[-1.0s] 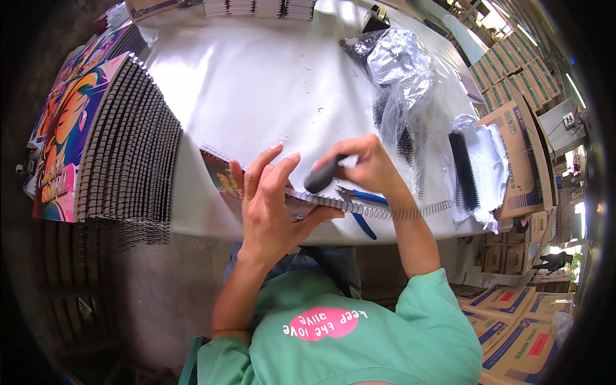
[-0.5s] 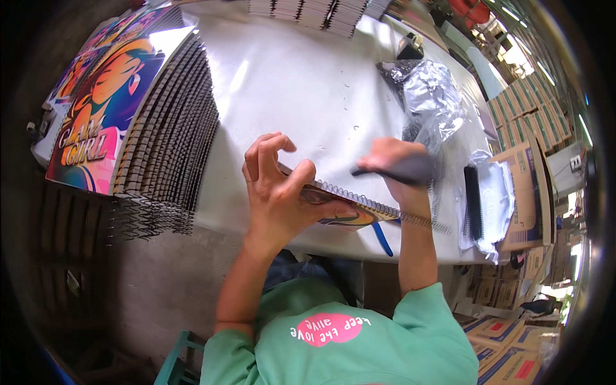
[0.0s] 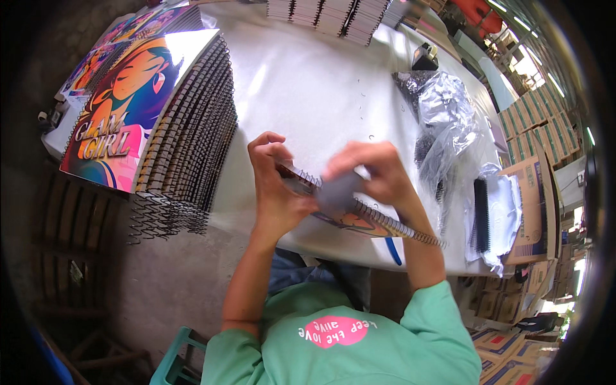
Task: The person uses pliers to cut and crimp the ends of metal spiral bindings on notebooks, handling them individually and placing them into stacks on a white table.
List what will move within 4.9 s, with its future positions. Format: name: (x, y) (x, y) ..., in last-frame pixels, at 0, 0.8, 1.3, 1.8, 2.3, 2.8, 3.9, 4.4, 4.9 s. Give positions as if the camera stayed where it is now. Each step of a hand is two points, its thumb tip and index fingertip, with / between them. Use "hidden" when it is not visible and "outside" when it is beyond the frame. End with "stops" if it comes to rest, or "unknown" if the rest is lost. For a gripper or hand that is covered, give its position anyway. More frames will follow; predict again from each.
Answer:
Glam Girl spiral notebook: (342, 214) (325, 190) (345, 172) (355, 188) (354, 214) (355, 222) (123, 102) (146, 105) hidden
black rubber sole-shaped tool: (339, 193) (320, 137) stops
blue-handled pliers: (391, 244) (391, 244) (355, 238) (355, 256) (366, 246) (396, 220) stops
left hand: (342, 204)/(287, 156) (287, 170)/(279, 165) (311, 197)/(302, 178) (313, 208)/(308, 191) (278, 225)/(243, 187) (123, 300)/(91, 243) (56, 172)/(82, 130) (53, 167)/(80, 127) outside/(337, 344)
right hand: (348, 175)/(340, 167) (384, 218)/(393, 192) (345, 255)/(352, 224) (333, 267)/(342, 234) (360, 255)/(361, 227) (463, 199)/(464, 140) (147, 15)/(155, 4) (197, 8)/(199, 23) (430, 198)/(436, 162)

